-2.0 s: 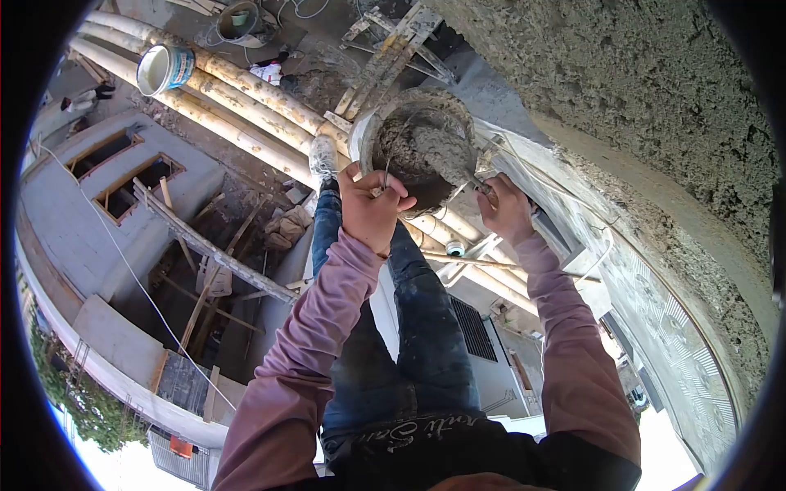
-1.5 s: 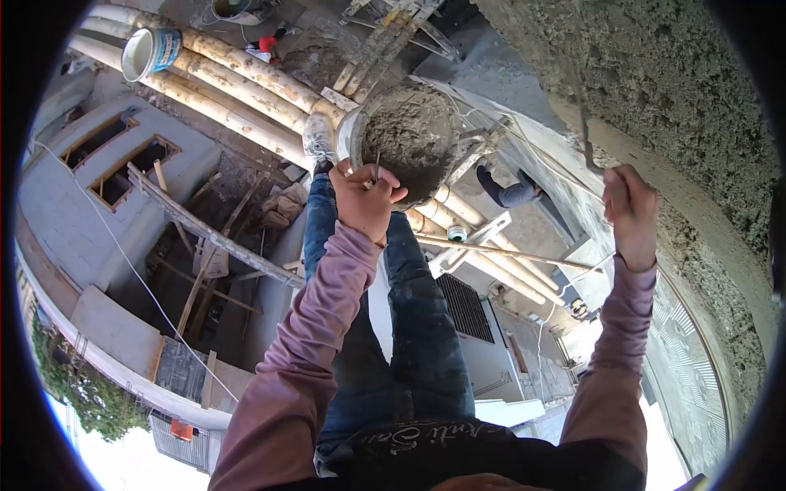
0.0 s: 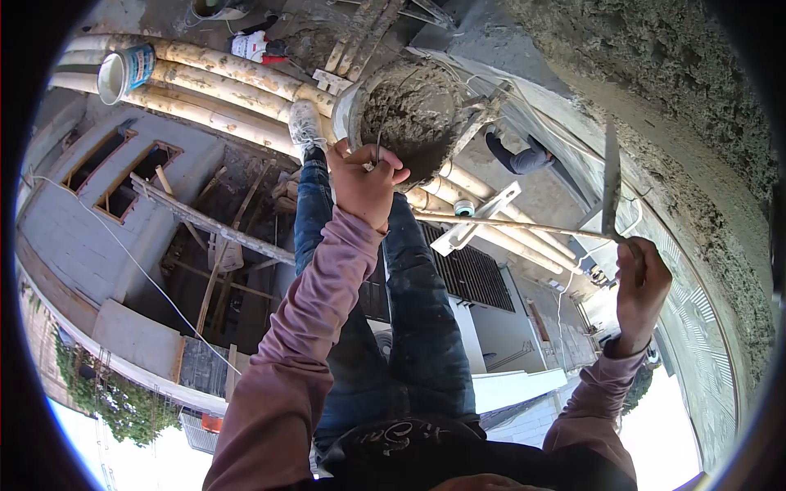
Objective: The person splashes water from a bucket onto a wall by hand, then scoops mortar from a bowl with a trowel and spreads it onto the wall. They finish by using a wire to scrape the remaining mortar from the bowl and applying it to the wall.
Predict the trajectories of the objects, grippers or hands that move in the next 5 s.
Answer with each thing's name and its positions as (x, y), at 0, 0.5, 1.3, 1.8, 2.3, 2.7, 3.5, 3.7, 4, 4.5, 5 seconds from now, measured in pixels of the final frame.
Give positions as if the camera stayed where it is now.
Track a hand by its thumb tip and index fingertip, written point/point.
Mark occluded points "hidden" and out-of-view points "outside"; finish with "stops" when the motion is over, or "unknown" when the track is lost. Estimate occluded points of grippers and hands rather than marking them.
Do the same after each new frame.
white mortar bucket with wire handle: (402, 120) (399, 114) (383, 117) (394, 114) (356, 126) (322, 146) (390, 128) (376, 126) (329, 161) (337, 153) (244, 155)
metal trowel with wooden handle: (612, 196) (526, 58) (479, 117) (443, 108) (429, 143) (582, 38) (441, 156) (433, 232) (570, 96) (406, 122) (342, 170)
left hand: (389, 161)/(369, 146) (385, 153)/(381, 158) (375, 151)/(373, 160) (389, 168)/(378, 152) (341, 179)/(315, 160) (317, 193)/(285, 176) (378, 195)/(359, 174) (344, 198)/(306, 172) (322, 210)/(287, 193) (325, 233)/(287, 197) (245, 227)/(243, 234)
right hand: (626, 250)/(629, 242) (546, 99)/(554, 93) (528, 135)/(527, 136) (454, 139)/(461, 130) (473, 191)/(485, 175) (625, 124)/(627, 135) (486, 210)/(496, 194) (510, 291)/(527, 275) (627, 182)/(627, 191) (408, 174)/(411, 150) (423, 247)/(435, 221)

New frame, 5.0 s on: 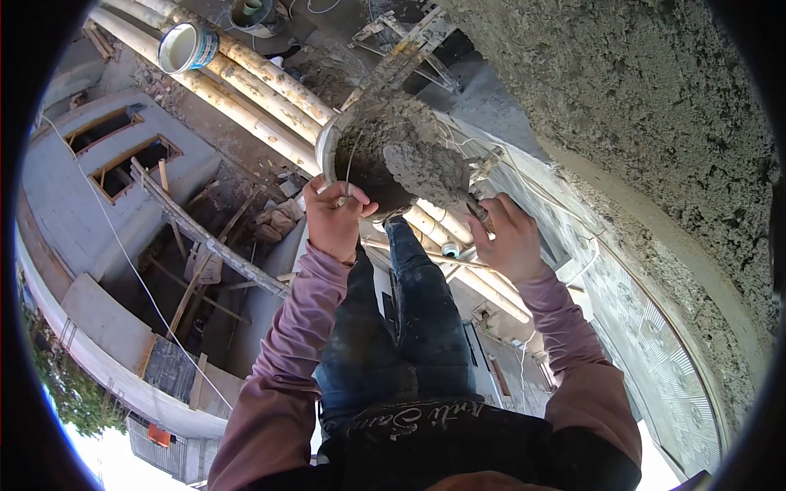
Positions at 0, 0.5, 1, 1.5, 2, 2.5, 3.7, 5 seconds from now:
white mortar bucket with wire handle: (378, 155) (332, 170) (377, 142) (331, 153) (354, 160) (390, 156) (405, 175) (318, 139)
metal trowel with wooden handle: (440, 178) (661, 168) (416, 154) (488, 272) (472, 193) (463, 202) (461, 211) (388, 161)
left hand: (359, 199)/(361, 202) (328, 210)/(330, 214) (365, 199)/(365, 202) (316, 197)/(290, 183) (349, 205)/(317, 181) (374, 203)/(364, 197) (389, 226)/(379, 218) (308, 212)/(308, 214)
right hand: (476, 223)/(484, 209) (662, 228)/(644, 232) (423, 187)/(428, 172) (555, 277)/(559, 263) (491, 233)/(499, 220) (496, 252)/(507, 235) (492, 258)/(503, 245) (436, 220)/(449, 193)

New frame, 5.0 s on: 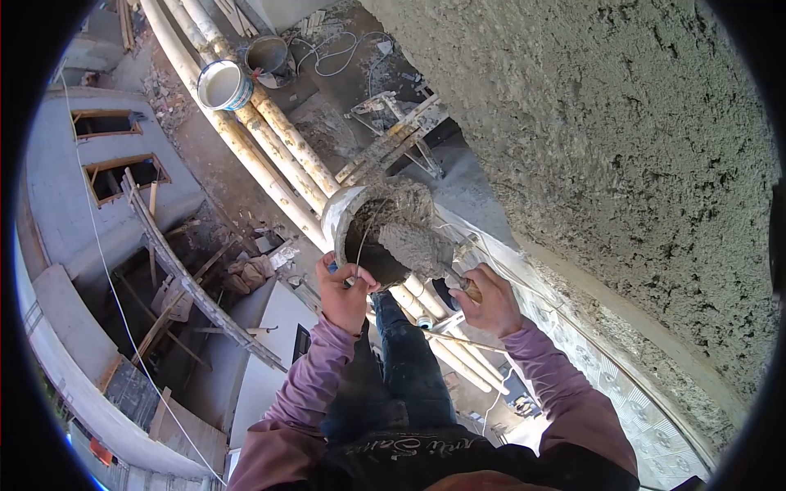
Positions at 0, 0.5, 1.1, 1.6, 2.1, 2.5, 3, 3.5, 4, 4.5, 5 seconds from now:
white mortar bucket with wire handle: (378, 230) (330, 244) (360, 201) (380, 188) (419, 205) (432, 222) (432, 213) (424, 221) (426, 231) (426, 225) (422, 222)
metal trowel with wooden handle: (429, 254) (640, 173) (403, 214) (380, 212) (412, 215) (441, 214) (443, 220) (438, 219) (424, 226) (445, 235) (476, 250)
left hand: (363, 280)/(366, 282) (318, 279)/(296, 265) (343, 253)/(328, 225) (369, 215)/(354, 201) (401, 210)/(403, 208) (414, 221)/(417, 218) (425, 214)/(424, 208) (423, 223)/(421, 218) (418, 231)/(418, 228) (423, 223)/(422, 221) (423, 224)/(421, 224)
right hand: (456, 294)/(465, 278) (653, 223)/(636, 231) (401, 237)/(407, 228) (399, 238)/(402, 231) (427, 236)/(429, 229) (449, 233)/(452, 230) (449, 238)/(453, 235) (441, 237)/(447, 234) (430, 244)/(434, 240) (452, 254)/(457, 251) (490, 261)/(489, 266)

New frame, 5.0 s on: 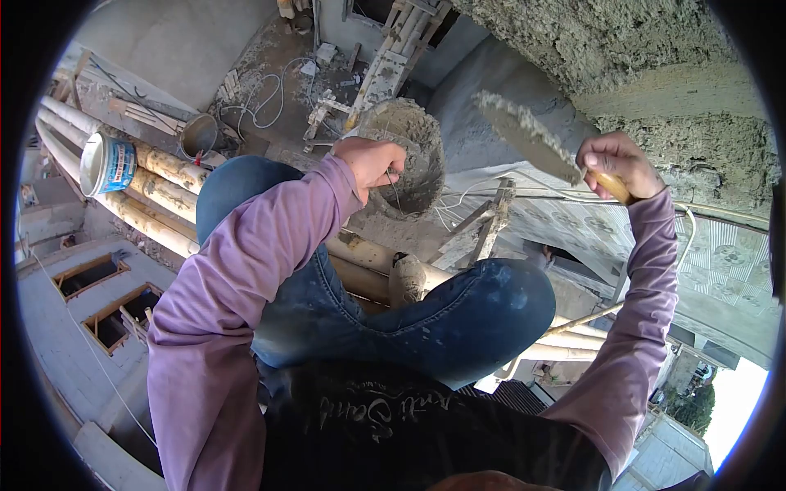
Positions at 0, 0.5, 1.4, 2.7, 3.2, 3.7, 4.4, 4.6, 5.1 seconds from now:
white mortar bucket with wire handle: (397, 158) (413, 166) (405, 167) (368, 164) (388, 175) (361, 168) (360, 157) (364, 161) (334, 152)
metal trowel with wooden handle: (543, 147) (524, 97) (480, 171) (581, 140) (416, 181) (412, 137) (430, 164) (396, 187) (390, 144)
left hand: (401, 162)/(397, 163) (410, 172)/(407, 173) (400, 172)/(395, 175) (372, 174)/(368, 175) (390, 175)/(385, 180) (359, 170)/(353, 171) (366, 166)/(361, 170) (369, 165)/(365, 171) (328, 154)/(326, 156)
right hand: (587, 151)/(589, 168) (557, 132)/(563, 131) (523, 199)/(528, 195) (602, 181)/(593, 193) (438, 196)/(443, 188) (477, 164)/(487, 151) (473, 183)/(479, 174) (414, 193)/(416, 185) (432, 165)/(438, 156)

